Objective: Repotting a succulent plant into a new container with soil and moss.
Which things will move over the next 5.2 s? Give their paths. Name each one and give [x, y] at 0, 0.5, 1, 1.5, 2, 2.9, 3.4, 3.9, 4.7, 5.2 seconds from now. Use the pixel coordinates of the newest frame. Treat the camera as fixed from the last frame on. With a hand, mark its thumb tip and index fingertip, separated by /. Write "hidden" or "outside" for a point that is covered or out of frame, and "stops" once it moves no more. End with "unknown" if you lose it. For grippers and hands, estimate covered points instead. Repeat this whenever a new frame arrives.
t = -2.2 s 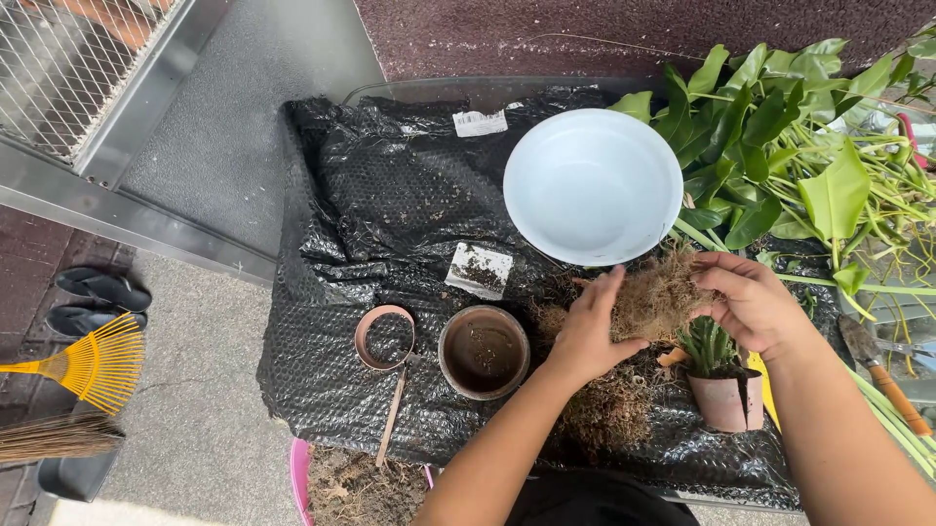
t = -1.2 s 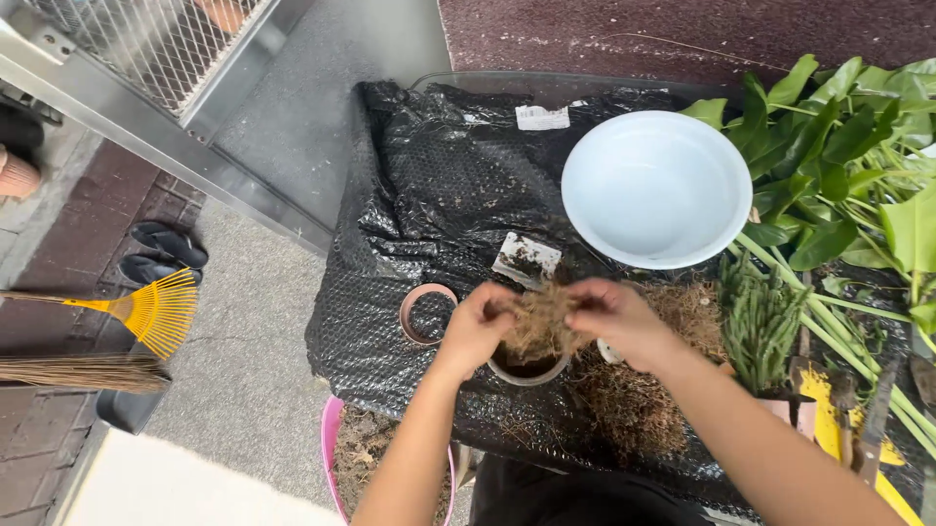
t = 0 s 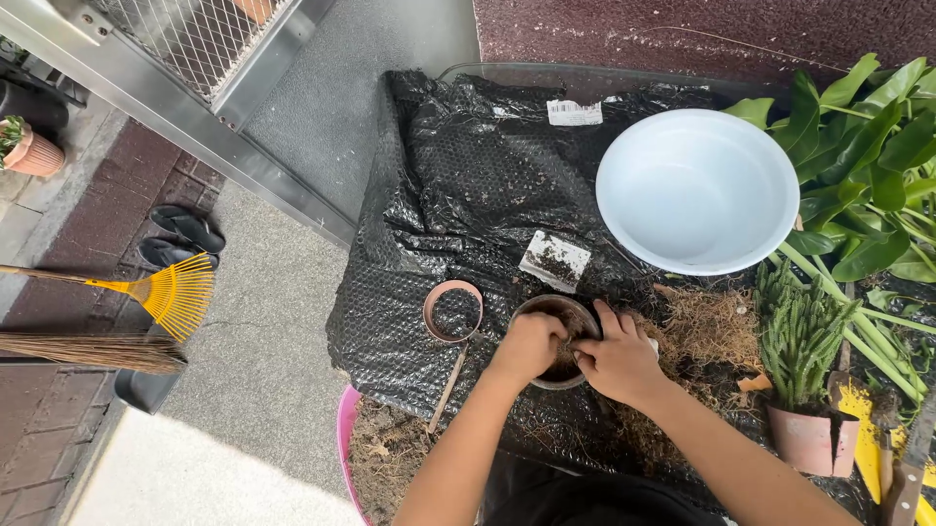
clump of brown fibrous moss: hidden [708, 322] [699, 313] [697, 315] [694, 306] [639, 295] [558, 349] [572, 338] [566, 342] [561, 338]
left hand: [546, 332]/[555, 326] [545, 350]/[553, 339] [545, 357]/[556, 327] [561, 348]/[555, 325] [674, 363]/[677, 285] [609, 275]/[617, 266] [533, 343]/[535, 337] [538, 354]/[554, 335] [535, 349]/[541, 313] [545, 313]/[552, 309]
right hand: [580, 359]/[573, 348] [593, 351]/[586, 340] [685, 348]/[696, 317] [736, 314]/[727, 311] [715, 295]/[704, 287] [652, 311]/[642, 307] [574, 361]/[556, 332] [624, 358]/[608, 310] [597, 358]/[583, 346] [550, 396]/[562, 382]

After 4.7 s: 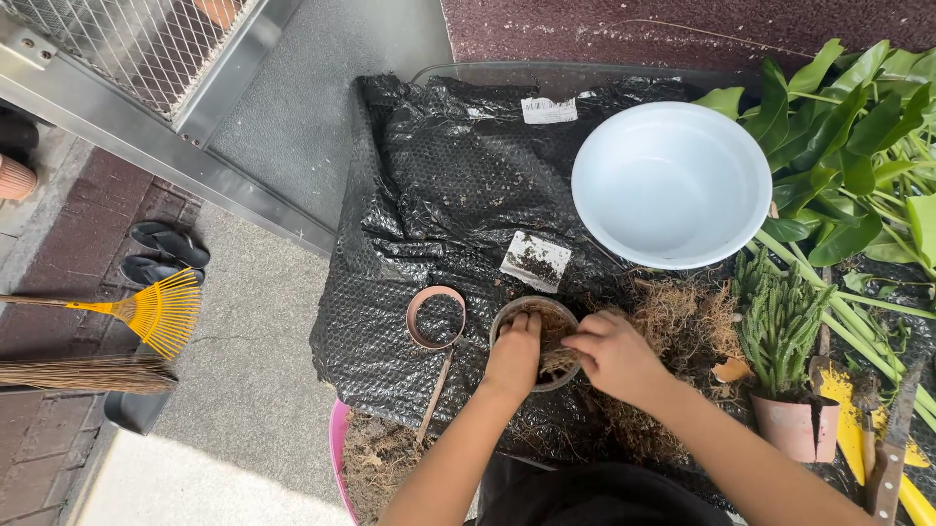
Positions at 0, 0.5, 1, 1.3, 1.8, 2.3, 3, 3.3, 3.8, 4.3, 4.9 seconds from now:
clump of brown fibrous moss: [551, 342] [546, 338] [538, 334] [534, 331] [548, 345] [551, 336] [559, 340] stops
left hand: [523, 349]/[526, 313] [530, 314]/[536, 309] [509, 329]/[528, 305] [526, 340]/[523, 331] [519, 340]/[523, 320] [534, 342]/[539, 331] [542, 357]/[546, 319] [545, 338]/[552, 335] [555, 340]/[555, 309] [546, 330]/[548, 322] [547, 337]/[545, 324]
right hand: [583, 357]/[568, 345] [537, 397]/[550, 382] [563, 366]/[545, 353] [541, 332]/[533, 311] [559, 327]/[541, 311] [577, 374]/[564, 375] [594, 328]/[582, 323] [594, 323]/[581, 317] [573, 326]/[557, 315] [569, 333]/[556, 312] [569, 334]/[553, 312]

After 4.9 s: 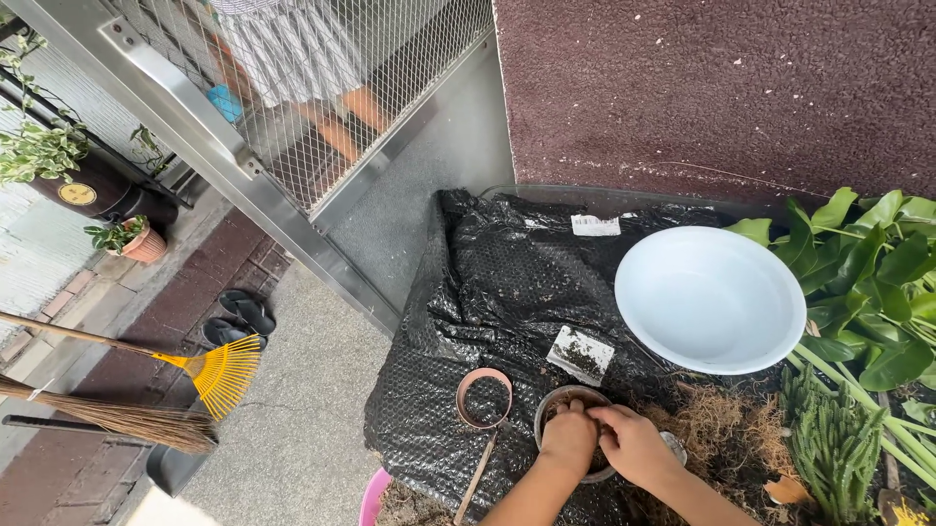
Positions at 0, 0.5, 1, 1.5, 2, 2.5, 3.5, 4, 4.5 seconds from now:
clump of brown fibrous moss: [597, 441] [599, 439] [599, 438] [591, 435] [581, 432] [589, 453] [594, 436] [593, 437] [575, 432]
left hand: [580, 437]/[579, 423] [588, 451]/[589, 423] [574, 457]/[604, 421] [558, 429]/[566, 406] [551, 413]/[566, 398] [579, 458]/[573, 415] [579, 432]/[583, 421] [572, 442]/[589, 429] [620, 437]/[637, 429]
right hand: [603, 435]/[588, 409] [606, 431]/[595, 418] [613, 429]/[603, 414] [606, 430]/[597, 409] [597, 395]/[599, 406] [574, 400]/[573, 409] [635, 398]/[623, 398] [708, 415]/[710, 402] [721, 448]/[710, 424]

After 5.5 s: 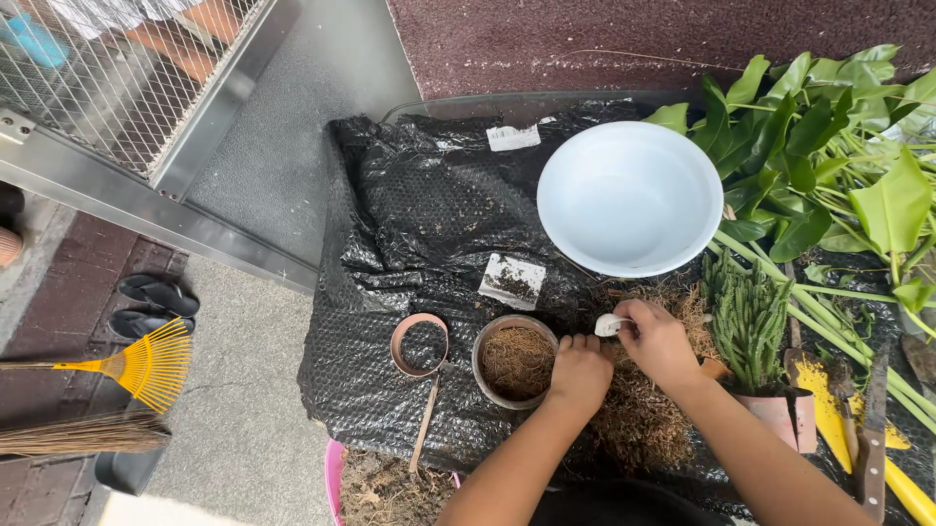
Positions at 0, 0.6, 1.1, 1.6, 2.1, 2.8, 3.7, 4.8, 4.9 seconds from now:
small tuft of brown moss: [588, 330] [604, 352] [598, 349] [528, 338] [532, 364] [533, 365] [550, 359] stops
white eggshell piece: [610, 324] [569, 287] [567, 302] stops
left hand: [596, 368]/[593, 355] [611, 356]/[607, 353] [590, 335]/[589, 329] [520, 328]/[525, 323] [515, 353]/[519, 347] [515, 348]/[521, 342] [551, 377]/[568, 368] [549, 381]/[557, 360] [551, 385]/[562, 360]
right hand: [623, 325]/[624, 311] [595, 301]/[588, 292] [603, 376]/[596, 343] [609, 382]/[593, 336] [591, 355]/[589, 336] [568, 367]/[550, 352] [583, 364]/[572, 352] [570, 392]/[562, 378] [569, 396]/[559, 383]

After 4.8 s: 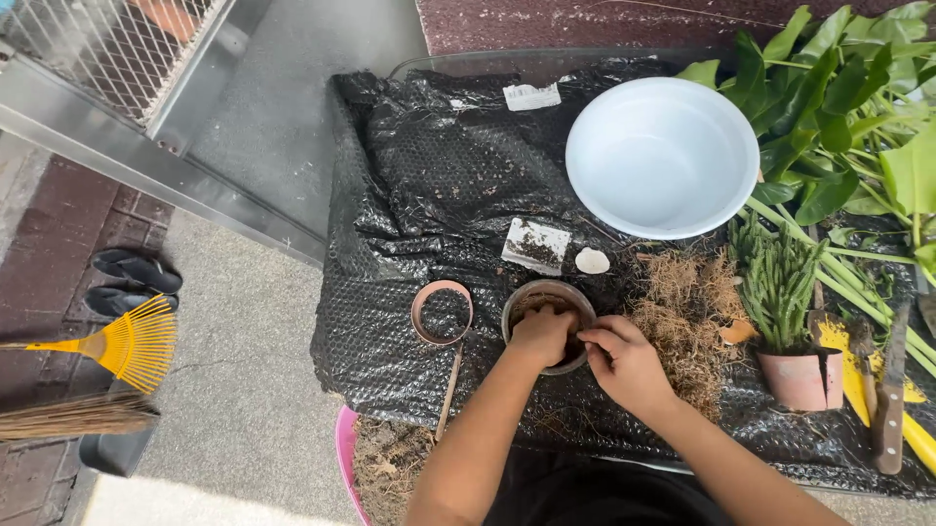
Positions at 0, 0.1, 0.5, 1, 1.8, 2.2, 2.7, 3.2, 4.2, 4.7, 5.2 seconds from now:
small tuft of brown moss: [563, 321] [561, 318] [573, 320] [551, 299] hidden hidden hidden hidden hidden hidden hidden
handful of dark soil: hidden hidden hidden hidden [500, 452] [500, 452] [498, 452] [495, 452] [480, 438] stops
left hand: [566, 345]/[572, 325] [567, 349]/[577, 324] [550, 335]/[560, 303] [505, 447]/[494, 430] [423, 506]/[393, 492] [398, 483]/[374, 476] [407, 478]/[395, 468] [384, 495]/[398, 473] [357, 494]/[369, 470] [363, 476]/[374, 457] [372, 475]/[383, 461]
right hand: [592, 351]/[584, 337] [592, 355]/[583, 342] [621, 372]/[611, 358] [589, 439]/[576, 431] [441, 479]/[436, 467] [411, 473]/[404, 454] [418, 470]/[410, 457] [423, 441]/[417, 450] [407, 447]/[396, 452] stops

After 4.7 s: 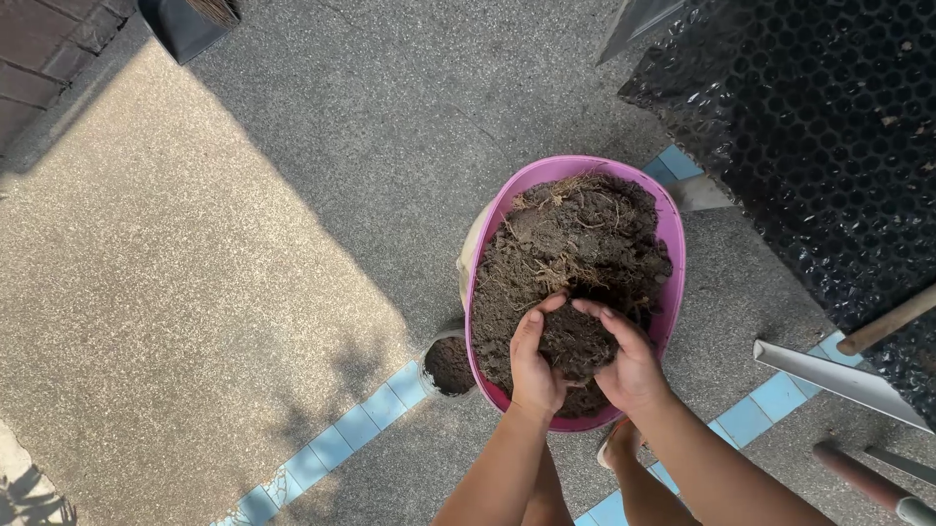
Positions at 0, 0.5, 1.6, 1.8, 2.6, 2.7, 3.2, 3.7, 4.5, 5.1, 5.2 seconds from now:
handful of dark soil: [576, 342] [578, 344] [935, 333] [887, 322] [871, 320] [867, 321] [859, 329] [840, 333] [820, 313] [834, 304] [834, 311]
left hand: [535, 313]/[559, 300] [547, 320]/[573, 314] outside outside outside outside outside outside outside outside outside
right hand: [609, 312]/[584, 304] [614, 317]/[593, 315] outside outside outside outside outside outside outside outside outside

